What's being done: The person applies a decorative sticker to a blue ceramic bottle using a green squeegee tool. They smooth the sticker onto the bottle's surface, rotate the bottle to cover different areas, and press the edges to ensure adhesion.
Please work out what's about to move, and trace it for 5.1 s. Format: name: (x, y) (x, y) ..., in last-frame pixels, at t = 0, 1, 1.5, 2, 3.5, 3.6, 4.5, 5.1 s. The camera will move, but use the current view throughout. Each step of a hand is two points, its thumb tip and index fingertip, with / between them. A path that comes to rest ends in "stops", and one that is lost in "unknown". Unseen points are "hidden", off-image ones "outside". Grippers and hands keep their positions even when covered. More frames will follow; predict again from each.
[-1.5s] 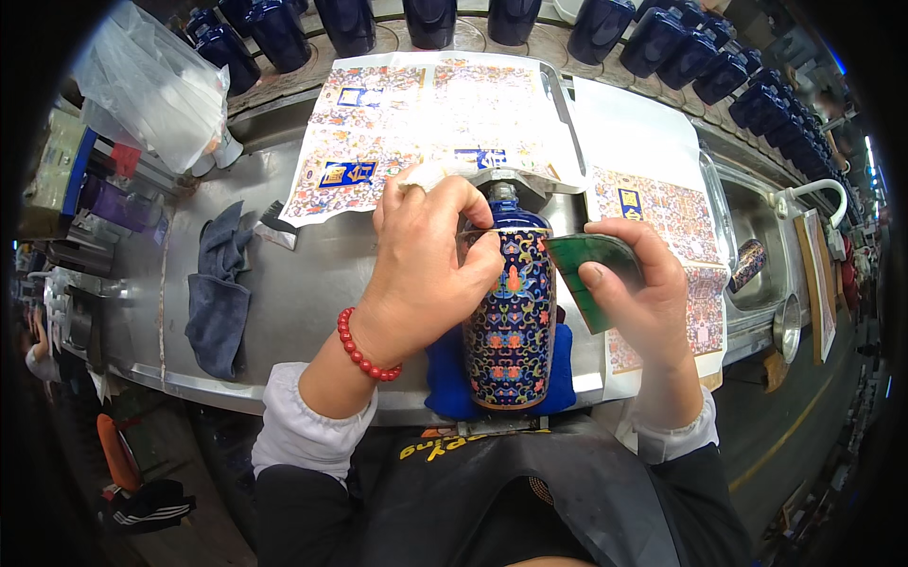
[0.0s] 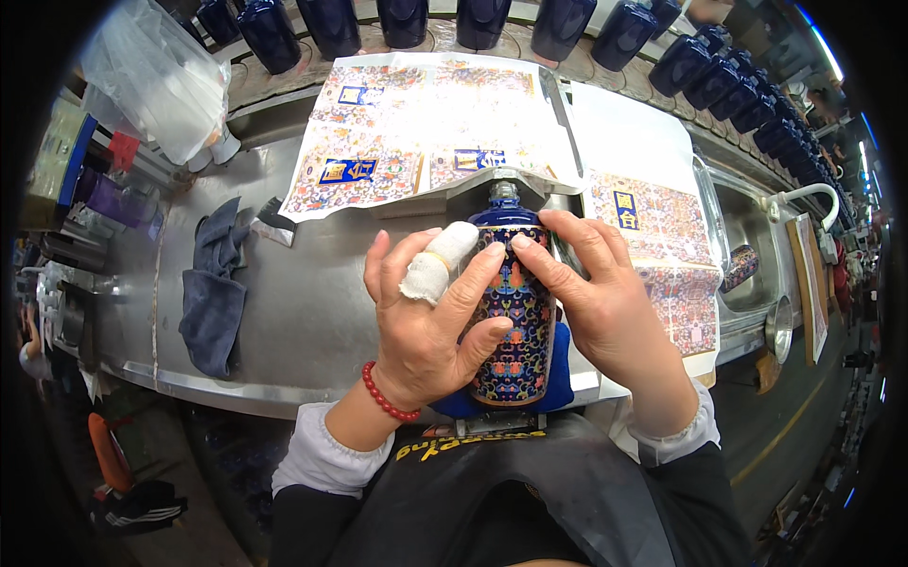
left hand: (515, 325)/(493, 252) (523, 320)/(499, 249) (514, 315)/(491, 252) (513, 311)/(490, 254) (527, 325)/(504, 252) (525, 324)/(502, 251) (514, 317)/(487, 254) (491, 248)/(469, 221)

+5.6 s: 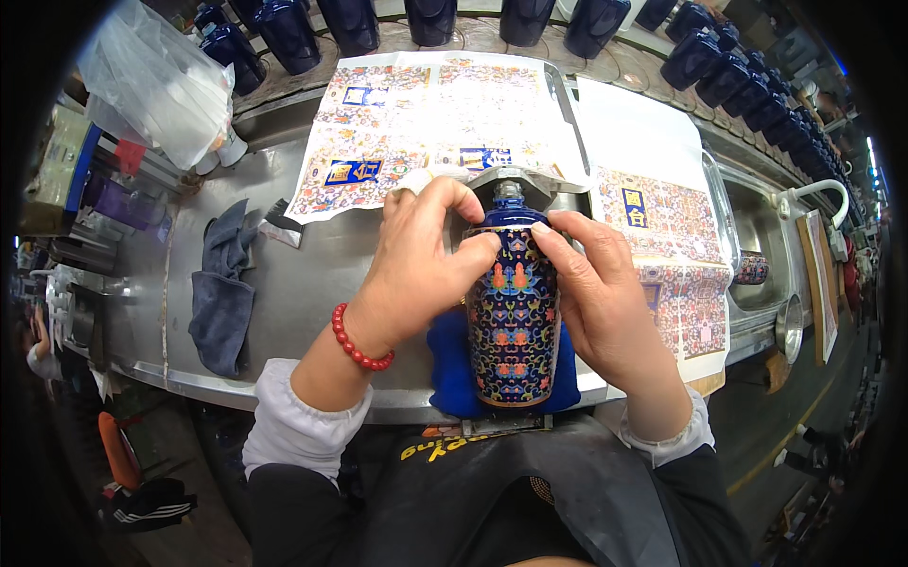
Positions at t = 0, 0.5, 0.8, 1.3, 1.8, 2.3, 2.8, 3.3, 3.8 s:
green squeegee card: hidden hidden hidden hidden hidden hidden (584, 259) (560, 215) (559, 204)
left hand: (487, 245)/(469, 219) (483, 253)/(470, 210) (491, 252)/(476, 207) (483, 249)/(482, 208) (488, 247)/(483, 208) (489, 242)/(484, 207) (468, 258)/(471, 242) (478, 289)/(482, 252) (482, 294)/(486, 250)
right hand: (568, 286)/(539, 230) (568, 289)/(540, 230) (569, 287)/(538, 232) (567, 286)/(538, 232) (565, 289)/(537, 233) (564, 288)/(536, 234) (592, 246)/(584, 205) (551, 201)/(530, 176) (547, 195)/(523, 171)

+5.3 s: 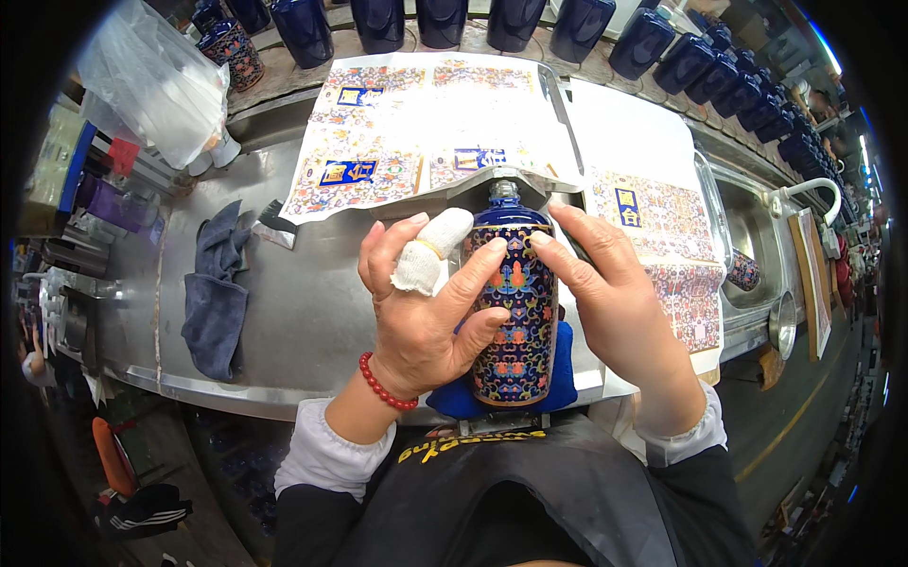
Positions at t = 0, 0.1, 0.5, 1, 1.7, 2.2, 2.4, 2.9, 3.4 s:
left hand: (516, 318)/(496, 248) (516, 318)/(499, 254) (517, 318)/(498, 249) (512, 315)/(488, 247) (521, 333)/(490, 238) (530, 335)/(492, 235) (529, 337)/(491, 235) unknown
right hand: (574, 280)/(539, 239) (571, 284)/(539, 240) (575, 269)/(543, 227) (555, 286)/(521, 246) (553, 288)/(522, 236) (553, 284)/(522, 228) (554, 282)/(525, 227) (545, 281)/(522, 226) (548, 292)/(520, 238)

